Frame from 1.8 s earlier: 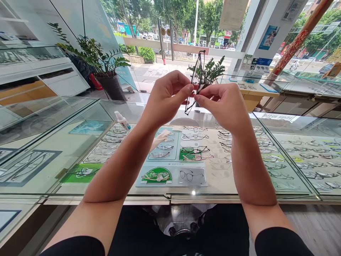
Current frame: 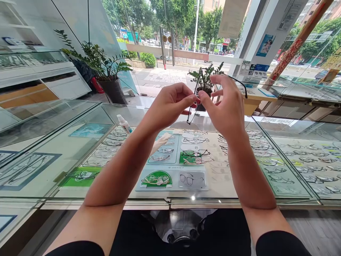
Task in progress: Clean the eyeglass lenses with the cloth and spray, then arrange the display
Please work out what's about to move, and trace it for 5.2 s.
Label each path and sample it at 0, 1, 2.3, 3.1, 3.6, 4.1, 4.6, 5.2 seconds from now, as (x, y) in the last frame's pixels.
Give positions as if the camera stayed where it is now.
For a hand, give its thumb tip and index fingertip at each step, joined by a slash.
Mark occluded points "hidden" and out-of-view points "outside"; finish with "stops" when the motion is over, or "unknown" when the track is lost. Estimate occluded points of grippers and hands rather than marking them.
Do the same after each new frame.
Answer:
thin black-framed eyeglasses: (197, 95) (181, 79) (195, 94) (212, 115) (201, 121) (190, 130) (184, 133) (191, 128)
small white spray bottle: (124, 124) (124, 124) (124, 124) (128, 117) (168, 120) (163, 133) (169, 136) (174, 142)
left hand: (199, 99)/(191, 99) (186, 78)/(177, 85) (174, 87)/(168, 85) (139, 115)/(129, 116) (176, 122)/(173, 116) (156, 109)/(168, 135) (175, 124)/(175, 136) (184, 130)/(181, 141)
right hand: (196, 88)/(203, 77) (209, 93)/(209, 93) (184, 107)/(182, 97) (208, 117)/(204, 119) (197, 121)/(194, 124) (188, 128)/(185, 135) (182, 133)/(180, 141) (188, 126)/(185, 133)

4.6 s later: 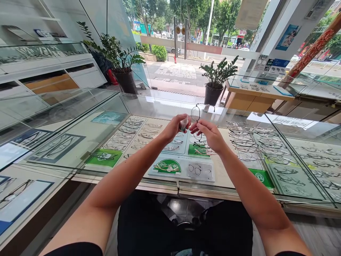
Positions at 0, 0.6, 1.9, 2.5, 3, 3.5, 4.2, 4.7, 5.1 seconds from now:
thin black-framed eyeglasses: (197, 123) (204, 119) (205, 118) (206, 118) (206, 117) (206, 118) (202, 119) (206, 117) (206, 116)
small white spray bottle: (184, 124) (189, 130) (152, 108) (156, 112) stops
beige cleaning cloth: (171, 133) (171, 133) (171, 133) (171, 135) (174, 121) (185, 120) (194, 124) (201, 127) (201, 126)
left hand: (188, 114)/(187, 127) (196, 121)/(192, 132) (159, 109)/(151, 104) (175, 139)/(172, 133) (176, 115)/(176, 114) (185, 123)/(188, 114) (190, 130)/(196, 116) unknown
right hand: (195, 123)/(192, 131) (202, 117)/(197, 123) (204, 116)/(199, 122) (205, 115)/(200, 121) (205, 115)/(200, 121) (204, 115)/(200, 122) (201, 118)/(196, 126) (206, 115)/(199, 123) (206, 116)/(199, 123)

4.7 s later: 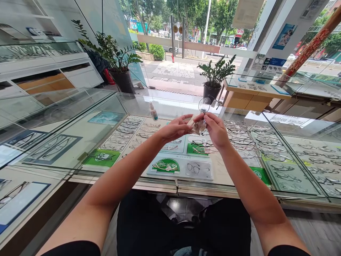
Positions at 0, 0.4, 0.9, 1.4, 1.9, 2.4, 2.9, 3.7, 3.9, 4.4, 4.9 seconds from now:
thin black-framed eyeglasses: (204, 116) (204, 115) (204, 116) (197, 121) (199, 119) (195, 121) (194, 122) (193, 123) stops
beige cleaning cloth: (197, 124) (197, 124) (195, 125) (184, 119) (179, 119) (184, 120) (184, 115) (191, 115) (194, 114) (195, 118) (193, 118)
right hand: (204, 114)/(197, 122) (203, 115)/(197, 122) (203, 115)/(197, 122) (196, 120)/(191, 128) (198, 118)/(193, 126) (195, 121)/(190, 129) (193, 121)/(189, 129) (191, 123)/(187, 131) (191, 124)/(187, 132) (192, 127)/(188, 135) (192, 127)/(189, 136)

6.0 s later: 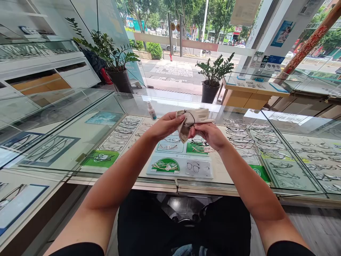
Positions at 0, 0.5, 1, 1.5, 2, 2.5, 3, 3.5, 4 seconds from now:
thin black-framed eyeglasses: (190, 124) (190, 123) (191, 123) (189, 124) (191, 124) (191, 123) (191, 123) (201, 114) (197, 116)
beige cleaning cloth: (191, 120) (190, 120) (191, 121) (192, 122) (191, 120) (190, 120) (190, 121) (193, 131) (192, 133)
left hand: (186, 117)/(186, 125) (190, 124)/(191, 125) (194, 125)/(191, 125) (192, 113)/(187, 125) (190, 114)/(189, 122) (196, 122)/(191, 122) (186, 108)/(186, 121) (192, 117)/(192, 130) (197, 120)/(194, 133)
right hand: (193, 126)/(193, 136) (194, 126)/(193, 134) (193, 126)/(192, 135) (188, 128)/(188, 138) (193, 125)/(191, 133) (193, 126)/(191, 132) (192, 125)/(190, 132) (203, 113)/(197, 118) (198, 117)/(191, 118)

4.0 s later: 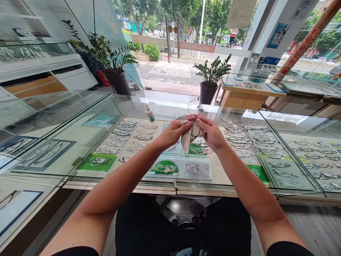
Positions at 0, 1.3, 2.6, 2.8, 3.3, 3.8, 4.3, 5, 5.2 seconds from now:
left hand: (194, 122)/(192, 135) (198, 132)/(197, 129) (197, 126)/(190, 134) (198, 131)/(192, 133) (199, 135)/(193, 133) (197, 130)/(193, 133) (194, 122)/(187, 134) (198, 134)/(192, 132) (199, 134)/(193, 132)
right hand: (196, 118)/(189, 120) (196, 118)/(192, 121) (193, 123)/(196, 124) (193, 122)/(195, 124) (196, 119)/(195, 120) (198, 117)/(197, 119) (194, 120)/(194, 121) (193, 120)/(193, 122) (196, 118)/(196, 119)

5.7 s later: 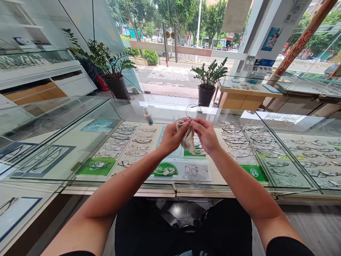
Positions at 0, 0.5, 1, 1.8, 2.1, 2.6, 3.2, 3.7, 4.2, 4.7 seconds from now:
thin black-framed eyeglasses: (192, 119) (202, 117) (201, 117) (194, 126) (196, 123) (223, 44) (212, 53) (211, 62) (214, 63) (214, 65)
beige cleaning cloth: (187, 137) (185, 123) (175, 127) hidden hidden (169, 129) stops
left hand: (190, 123)/(189, 130) (179, 114)/(181, 125) (173, 111)/(173, 119) (192, 133)/(186, 114) (192, 128)/(183, 108) (208, 68)/(175, 17) (205, 76)/(181, 35) (203, 80)/(185, 50) (202, 78)/(188, 51) (208, 83)/(193, 57)
right hand: (190, 121)/(189, 124) (205, 112)/(205, 114) (204, 115)/(204, 120) (196, 127)/(197, 131) (204, 118)/(199, 119) (229, 80)/(269, 16) (228, 80)/(239, 49) (231, 81)/(239, 54) (231, 81)/(239, 56) (231, 83)/(237, 56)

